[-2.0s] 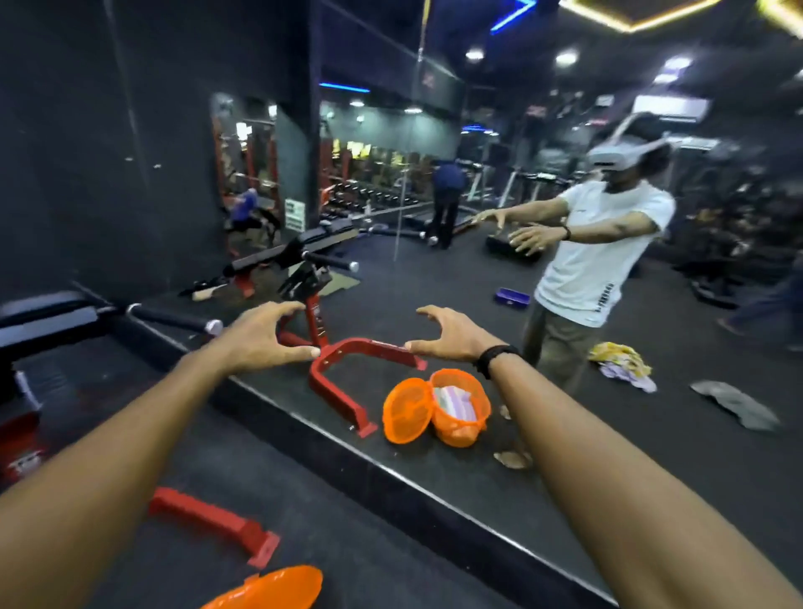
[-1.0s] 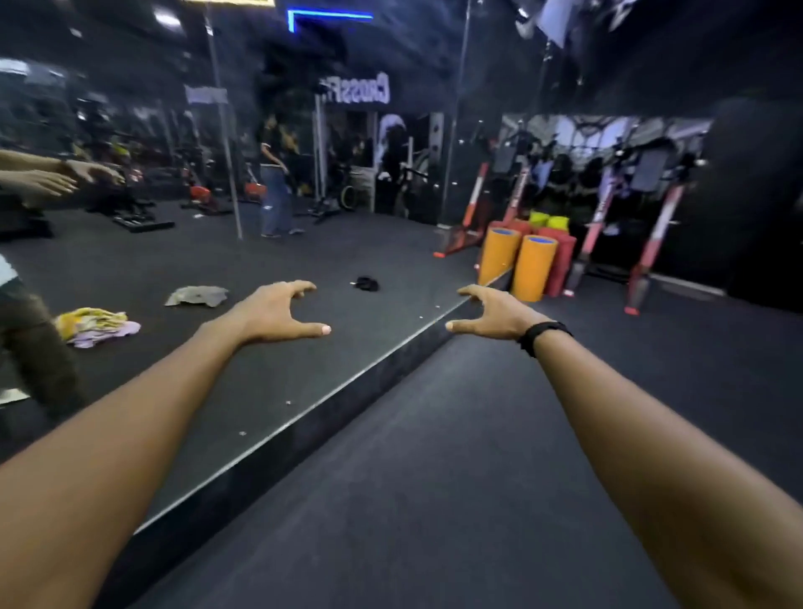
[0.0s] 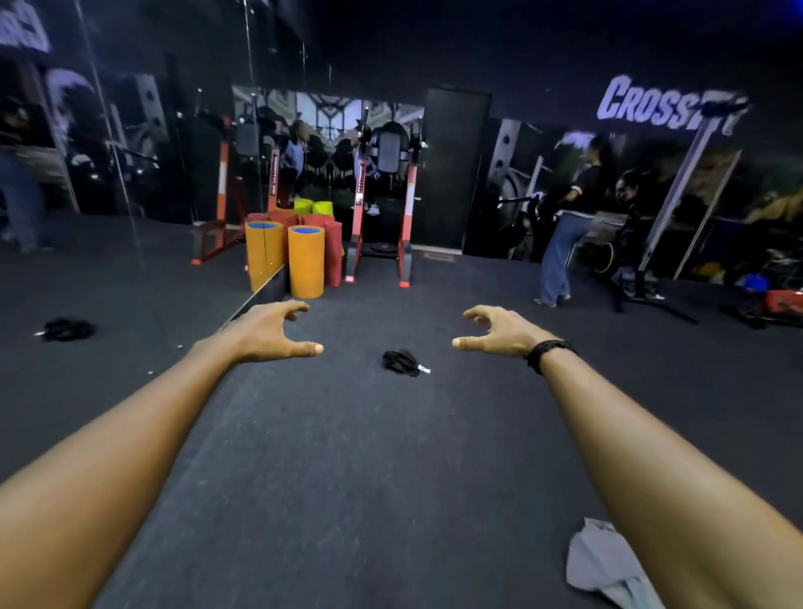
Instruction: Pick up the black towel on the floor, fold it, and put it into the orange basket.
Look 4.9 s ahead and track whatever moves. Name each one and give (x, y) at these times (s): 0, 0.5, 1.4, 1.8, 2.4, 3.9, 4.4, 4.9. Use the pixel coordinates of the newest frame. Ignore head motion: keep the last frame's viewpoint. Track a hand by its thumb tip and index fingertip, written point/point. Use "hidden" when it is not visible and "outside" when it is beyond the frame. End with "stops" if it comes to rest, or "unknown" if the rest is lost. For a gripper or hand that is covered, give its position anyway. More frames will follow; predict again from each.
black towel with white tag: (401, 363) (401, 363) (401, 363) (401, 363) (401, 363) (394, 306) (368, 239) (346, 203)
left hand: (323, 344)/(309, 303) (354, 259)/(344, 242) (396, 235)/(388, 228) (397, 234)/(391, 230) (395, 275)/(388, 275) (380, 287)/(373, 287) (348, 218)/(335, 214) (339, 178)/(315, 173)
right hand: (452, 342)/(463, 314) (427, 269)/(439, 259) (437, 238)/(443, 234) (426, 241)/(433, 240) (417, 286)/(421, 286) (386, 287)/(387, 288) (359, 212)/(362, 217) (334, 161)/(337, 163)

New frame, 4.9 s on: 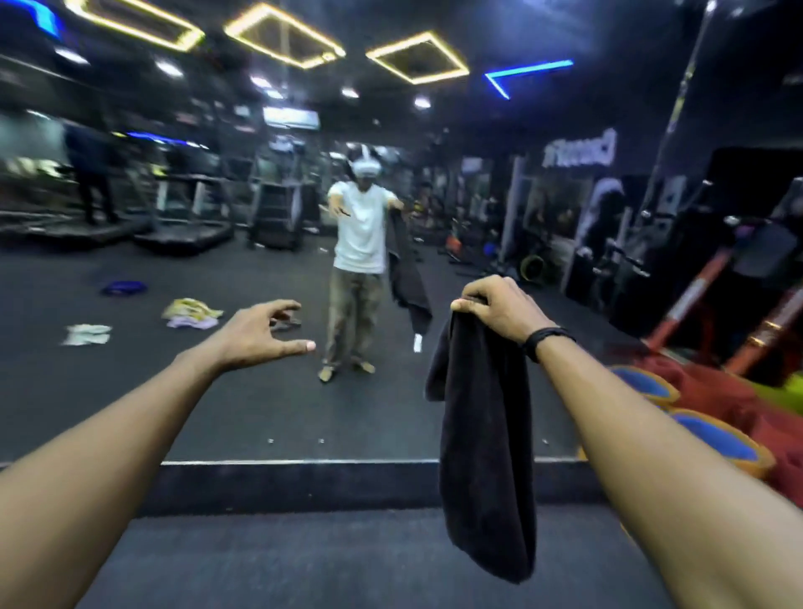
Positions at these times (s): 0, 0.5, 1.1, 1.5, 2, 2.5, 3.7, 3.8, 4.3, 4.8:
black towel with white tag: (487, 439) (171, 408) outside outside outside outside outside outside outside outside
left hand: (321, 350)/(301, 311) outside outside outside unknown
right hand: (450, 304)/(472, 314) (88, 269)/(119, 274) outside outside outside outside outside outside outside outside

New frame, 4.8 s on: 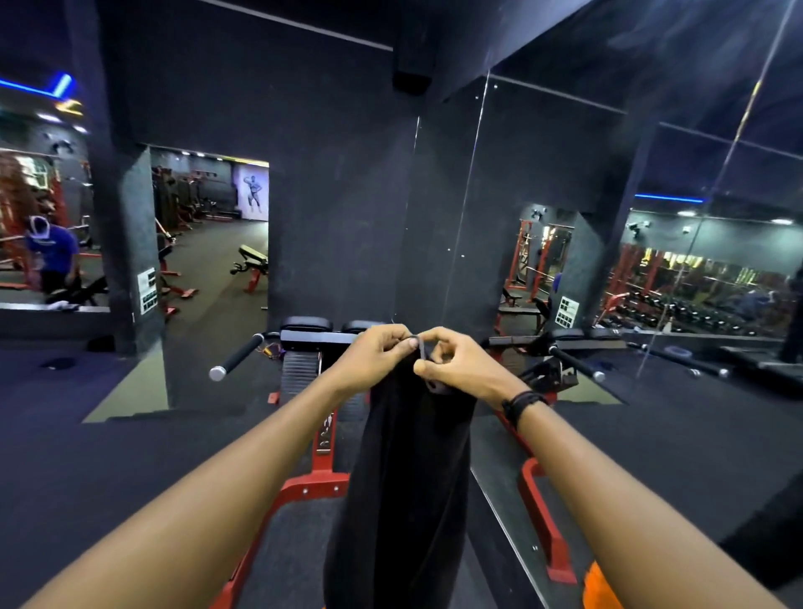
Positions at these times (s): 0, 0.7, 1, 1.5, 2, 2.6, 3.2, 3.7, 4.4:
black towel with white tag: (404, 487) (420, 478) (430, 492) (429, 498) (421, 488) (401, 501) (423, 507) (412, 474) (407, 491)
left hand: (417, 342)/(409, 360) (410, 370)/(402, 388) (418, 399)/(407, 403) (401, 427)/(393, 427) (426, 379)/(428, 369) (425, 372)/(420, 363) (446, 394)/(436, 377) (416, 342)/(411, 330) (337, 352)/(339, 335)
right hand: (407, 370)/(413, 350) (443, 376)/(441, 336) (447, 354)/(458, 360) (445, 366)/(463, 371) (428, 371)/(441, 361) (423, 371)/(421, 364) (436, 381)/(444, 383) (451, 429)/(459, 419) (483, 378)/(499, 361)

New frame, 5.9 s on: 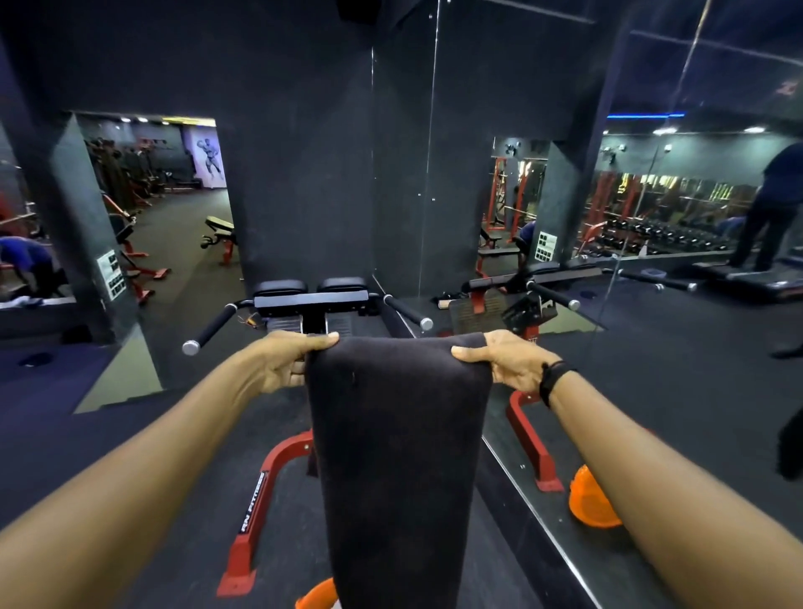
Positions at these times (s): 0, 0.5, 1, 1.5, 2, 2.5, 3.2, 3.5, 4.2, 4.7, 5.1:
black towel with white tag: (398, 465) (389, 416) (398, 422) (397, 410) (398, 428) (404, 360) (389, 395) (390, 389) (391, 355) (379, 405) (401, 416)
left hand: (339, 325)/(337, 331) (333, 307)/(333, 308) (332, 319)/(332, 305) (334, 328)/(334, 303) (333, 333)/(327, 331) (359, 327)/(357, 327) (339, 353)/(316, 317) (338, 356)/(331, 341) (342, 349)/(322, 328) (313, 388)/(317, 360) (376, 371)/(355, 357)
right hand: (454, 343)/(445, 339) (466, 316)/(458, 315) (466, 313)/(460, 301) (473, 323)/(473, 300) (471, 331)/(481, 333) (466, 322)/(462, 316) (457, 362)/(464, 317) (455, 354)/(460, 346) (457, 349)/(467, 333) (476, 358)/(473, 357) (387, 430)/(381, 383)

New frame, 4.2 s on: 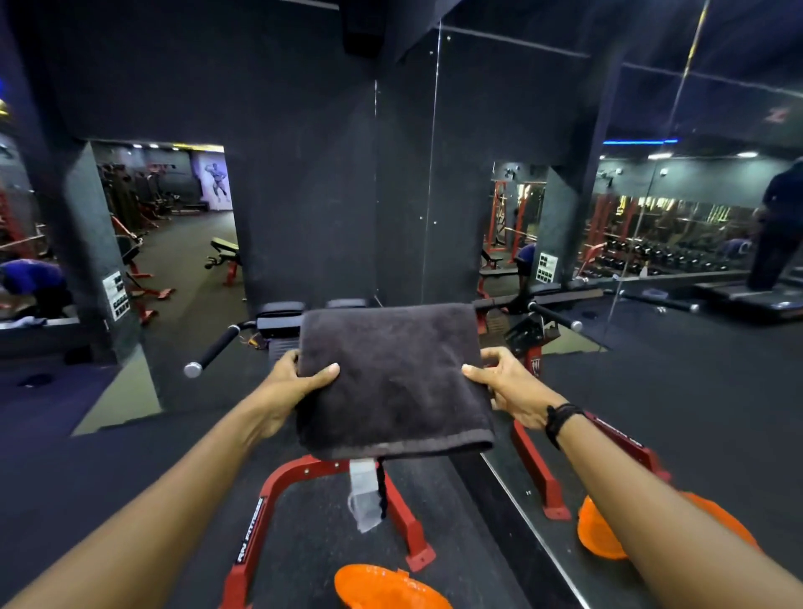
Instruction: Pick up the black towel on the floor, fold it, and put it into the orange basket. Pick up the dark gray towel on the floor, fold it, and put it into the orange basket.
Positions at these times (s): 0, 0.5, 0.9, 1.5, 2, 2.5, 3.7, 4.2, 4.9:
black towel with white tag: (394, 380) (383, 432) (408, 446) (435, 431) (399, 465) (393, 554) outside outside outside
left hand: (345, 374)/(325, 353) (315, 413)/(320, 385) (380, 396)/(358, 383) (361, 417)/(342, 412) (326, 462)/(319, 458) (305, 554)/(302, 544) outside unknown
right hand: (460, 374)/(470, 357) (480, 383)/(477, 383) (390, 457)/(384, 408) (477, 415)/(463, 392) (417, 448)/(420, 435) (412, 559)/(424, 549) outside outside (428, 422)/(442, 409)

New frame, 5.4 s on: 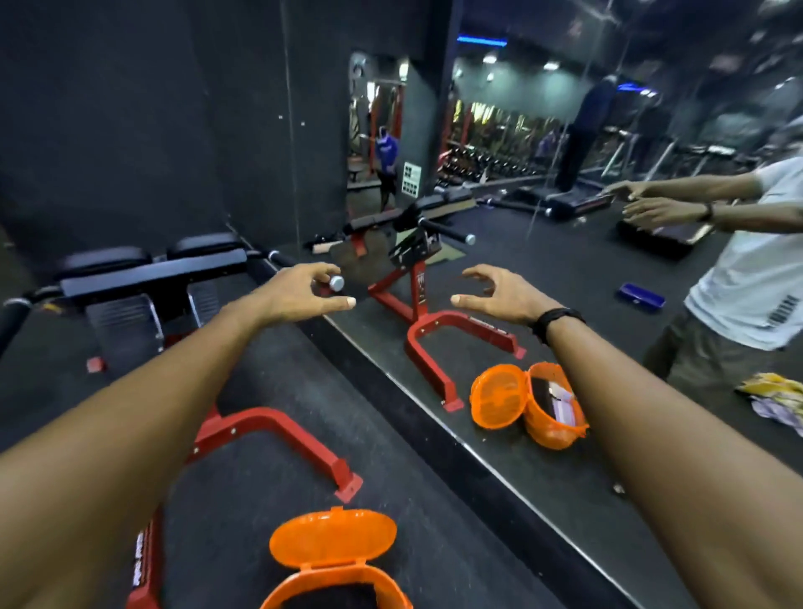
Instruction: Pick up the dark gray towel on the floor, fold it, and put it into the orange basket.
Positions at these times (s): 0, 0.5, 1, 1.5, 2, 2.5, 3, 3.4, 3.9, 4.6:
left hand: (358, 301)/(346, 269) (620, 315)/(594, 261) outside unknown
right hand: (457, 297)/(467, 272) (753, 344)/(763, 307) unknown

